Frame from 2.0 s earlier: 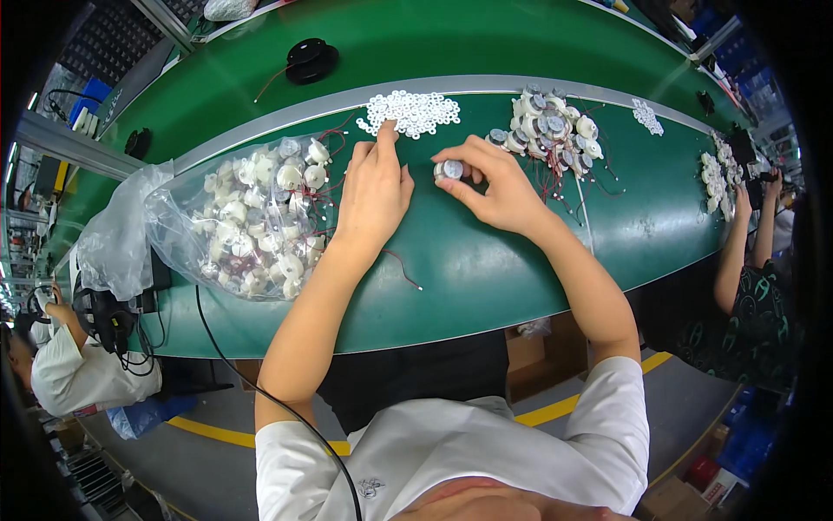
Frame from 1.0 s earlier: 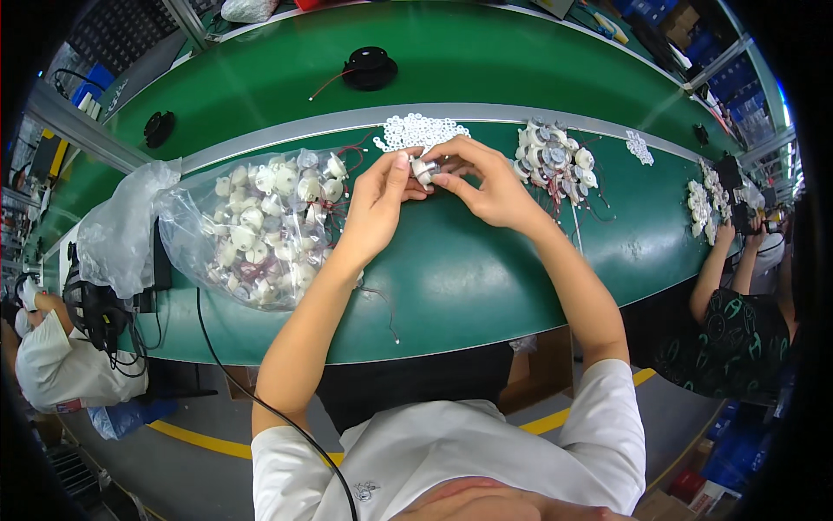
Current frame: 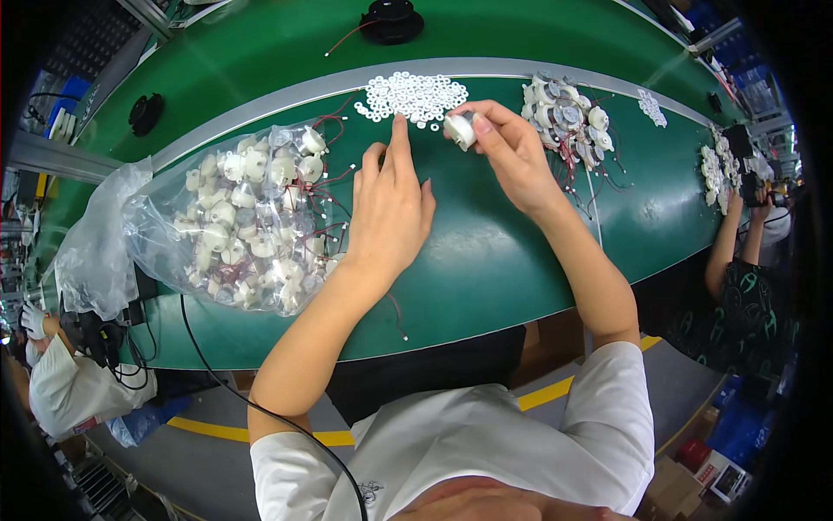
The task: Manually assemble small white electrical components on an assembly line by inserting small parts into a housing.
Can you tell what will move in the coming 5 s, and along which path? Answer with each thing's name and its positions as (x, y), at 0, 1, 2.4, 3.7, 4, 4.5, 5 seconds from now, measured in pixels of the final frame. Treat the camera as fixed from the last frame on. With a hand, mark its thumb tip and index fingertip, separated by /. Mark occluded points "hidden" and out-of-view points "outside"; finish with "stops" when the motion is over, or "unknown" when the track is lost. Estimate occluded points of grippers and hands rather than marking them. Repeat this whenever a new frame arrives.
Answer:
small white motor assembly with wires: (459, 130) (460, 148) (453, 143) hidden hidden hidden hidden
small white motor assembly with wires: hidden (332, 245) (332, 245) hidden (351, 232) (415, 173) (428, 161)
left hand: (422, 187)/(398, 118) (440, 167)/(432, 103) (426, 183)/(453, 135) (343, 249)/(360, 206) (331, 249)/(342, 216) (411, 193)/(404, 167) (395, 180)/(396, 122)
right hand: (473, 116)/(448, 109) (454, 139)/(471, 143) (451, 156)/(452, 137) (602, 116)/(618, 108) (531, 90)/(543, 66) (414, 196)/(412, 162) (417, 181)/(434, 148)

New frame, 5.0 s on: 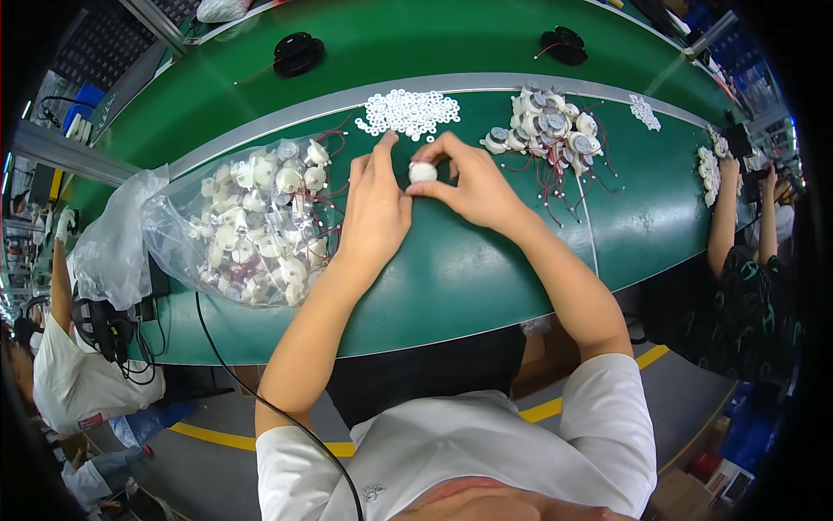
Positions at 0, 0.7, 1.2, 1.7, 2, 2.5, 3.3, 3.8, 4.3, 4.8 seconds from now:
small white motor assembly with wires: (422, 172) (471, 135) (442, 166) (430, 157) (432, 146) (446, 162) (438, 158) (433, 160) (437, 157) (446, 163)
left hand: (392, 190)/(392, 136) (411, 189)/(414, 136) (432, 188)/(429, 137) (433, 176)/(420, 140) (428, 176)/(411, 132) (419, 177)/(404, 123) (429, 187)/(423, 132) (422, 186)/(424, 144) (414, 189)/(433, 154) (364, 188)/(385, 148)
right hand: (411, 190)/(427, 159) (461, 126)/(440, 142) (446, 142)/(438, 190) (443, 142)/(421, 150) (443, 144)/(425, 137) (441, 163)/(451, 152) (432, 155)/(446, 155) (433, 161)/(434, 149) (438, 166)/(433, 150) (446, 173)/(448, 152)

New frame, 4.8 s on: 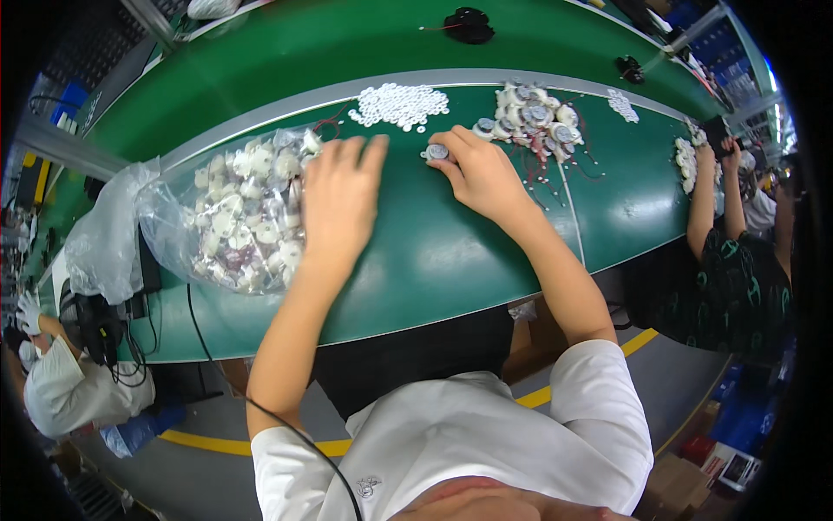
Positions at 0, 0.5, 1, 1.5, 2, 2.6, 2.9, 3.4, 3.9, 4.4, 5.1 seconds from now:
small white motor assembly with wires: (436, 152) (554, 122) hidden hidden hidden hidden hidden hidden hidden hidden hidden
small white motor assembly with wires: hidden hidden (305, 155) (430, 141) (451, 155) (439, 155) (437, 150) (435, 140) (428, 145) (433, 140) (480, 95)
left hand: (358, 176)/(378, 138) (314, 169)/(315, 163) (309, 167)/(303, 118) (423, 151)/(409, 129) (424, 169)/(426, 126) (411, 150)/(411, 133) (407, 149)/(410, 138) (417, 163)/(422, 126) (416, 169)/(419, 124) (413, 175)/(430, 137) (330, 196)/(332, 162)
right hand: (436, 161)/(437, 142) (553, 118)/(562, 111) (531, 57)/(539, 54) (432, 146)/(423, 127) (451, 166)/(445, 149) (441, 165)/(439, 148) (438, 159)/(436, 147) (434, 141)/(440, 136) (426, 145)/(433, 138) (431, 149)/(432, 136) (476, 105)/(486, 88)

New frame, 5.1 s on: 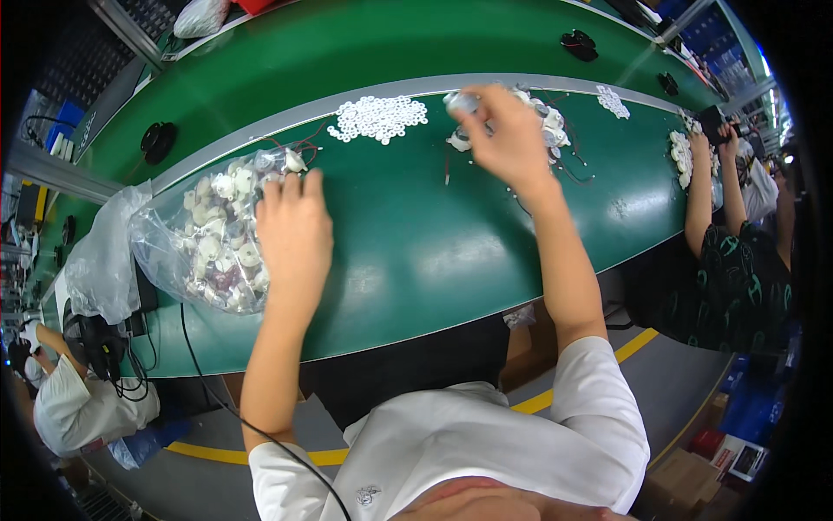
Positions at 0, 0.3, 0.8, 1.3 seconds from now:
small white motor assembly with wires: (461, 103) (537, 119) (536, 120) hidden
small white motor assembly with wires: hidden hidden (310, 211) (389, 172)
left hand: (315, 212)/(315, 179) (298, 231)/(301, 200) (311, 225)/(313, 182) (391, 186)/(369, 150)
right hand: (457, 114)/(467, 95) (533, 124)/(536, 109) (517, 132)/(530, 116) (379, 218)/(379, 144)

